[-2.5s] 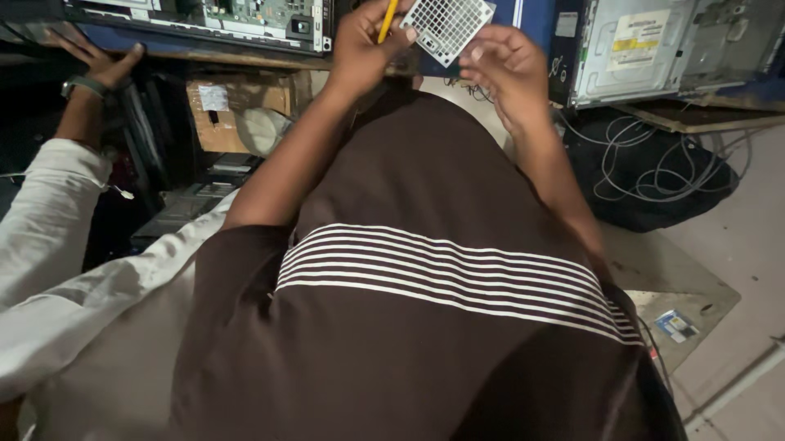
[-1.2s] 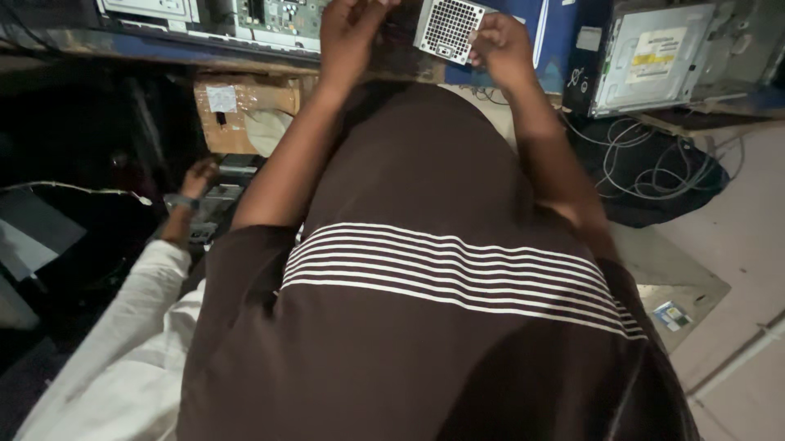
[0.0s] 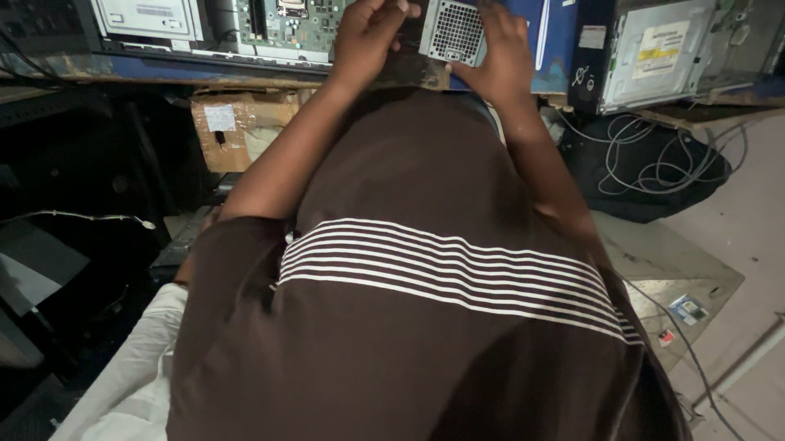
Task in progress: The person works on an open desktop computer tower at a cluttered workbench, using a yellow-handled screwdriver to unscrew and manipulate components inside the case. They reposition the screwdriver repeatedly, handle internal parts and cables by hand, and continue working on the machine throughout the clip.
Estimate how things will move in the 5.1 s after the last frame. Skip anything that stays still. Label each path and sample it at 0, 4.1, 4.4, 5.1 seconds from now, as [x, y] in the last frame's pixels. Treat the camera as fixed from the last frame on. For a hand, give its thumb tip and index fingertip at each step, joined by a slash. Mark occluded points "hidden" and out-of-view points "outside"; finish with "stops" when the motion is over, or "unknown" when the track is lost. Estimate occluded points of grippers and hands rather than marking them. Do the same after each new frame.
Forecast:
long yellow screwdriver: hidden [472, 70] [472, 77] [491, 82]
right hand: [451, 66]/[480, 0] [499, 136]/[498, 141] [506, 142]/[500, 152] [528, 139]/[545, 122]

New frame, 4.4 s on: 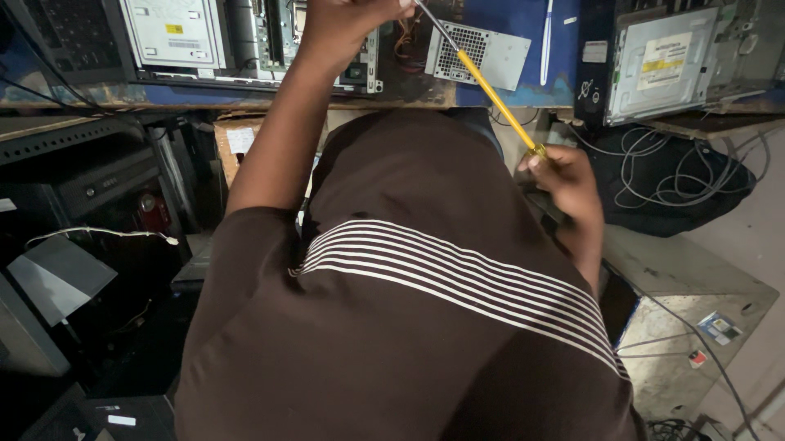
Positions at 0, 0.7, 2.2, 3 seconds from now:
long yellow screwdriver: [493, 96] [512, 100] [588, 113] [575, 47]
left hand: outside [401, 16]/[403, 5] [430, 68]/[434, 56] [451, 39]/[479, 35]
right hand: [529, 159]/[524, 169] [552, 156]/[570, 138] [672, 141]/[675, 135] [615, 52]/[624, 37]

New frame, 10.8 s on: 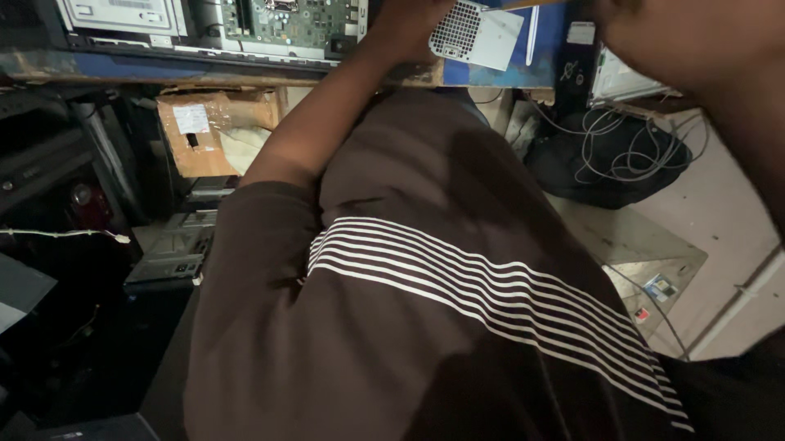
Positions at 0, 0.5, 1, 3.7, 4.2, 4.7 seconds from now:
long yellow screwdriver: hidden [566, 3] [709, 30] [483, 68] [474, 82] [477, 118]

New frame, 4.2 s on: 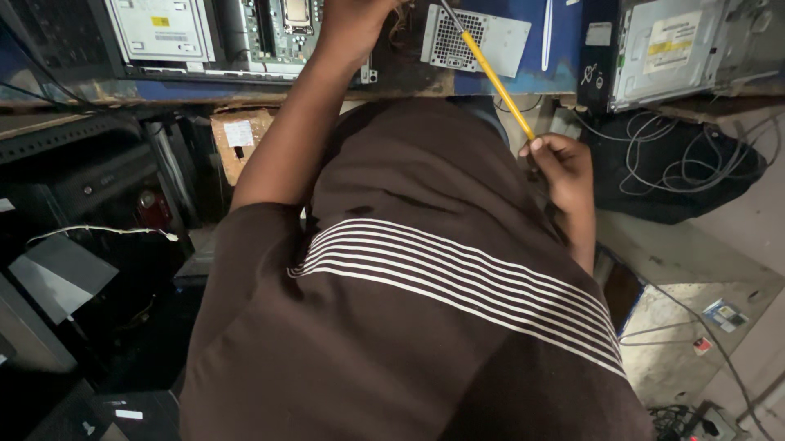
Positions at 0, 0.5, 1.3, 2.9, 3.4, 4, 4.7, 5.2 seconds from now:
long yellow screwdriver: [500, 88] [505, 123] [554, 99] [463, 66] hidden hidden hidden hidden
right hand: [534, 141]/[525, 155] [558, 160]/[547, 161] [608, 107]/[610, 112] [531, 98]/[517, 72] [467, 70]/[509, 46] [433, 60]/[431, 77] [459, 62]/[455, 88] [498, 61]/[471, 99]

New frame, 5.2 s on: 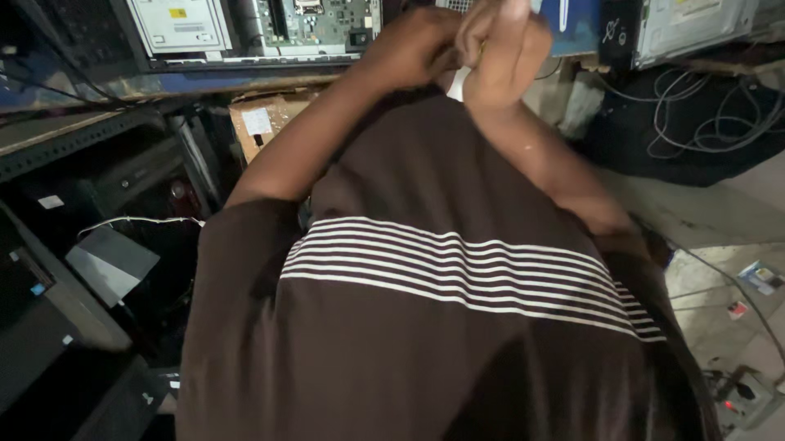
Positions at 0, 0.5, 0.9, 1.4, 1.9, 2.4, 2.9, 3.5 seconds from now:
left hand: [458, 57]/[463, 38] [457, 56]/[462, 36] [454, 57]/[462, 37] [454, 51]/[470, 41] [465, 59]/[469, 44] [457, 58]/[468, 46] [462, 64]/[473, 53] [458, 80]/[467, 65]
right hand: [498, 14]/[474, 57] [455, 36]/[466, 53] [468, 64]/[481, 85] [476, 32]/[487, 64] [522, 10]/[493, 55] [491, 22]/[480, 55] [453, 81]/[480, 81] [436, 129]/[483, 132]

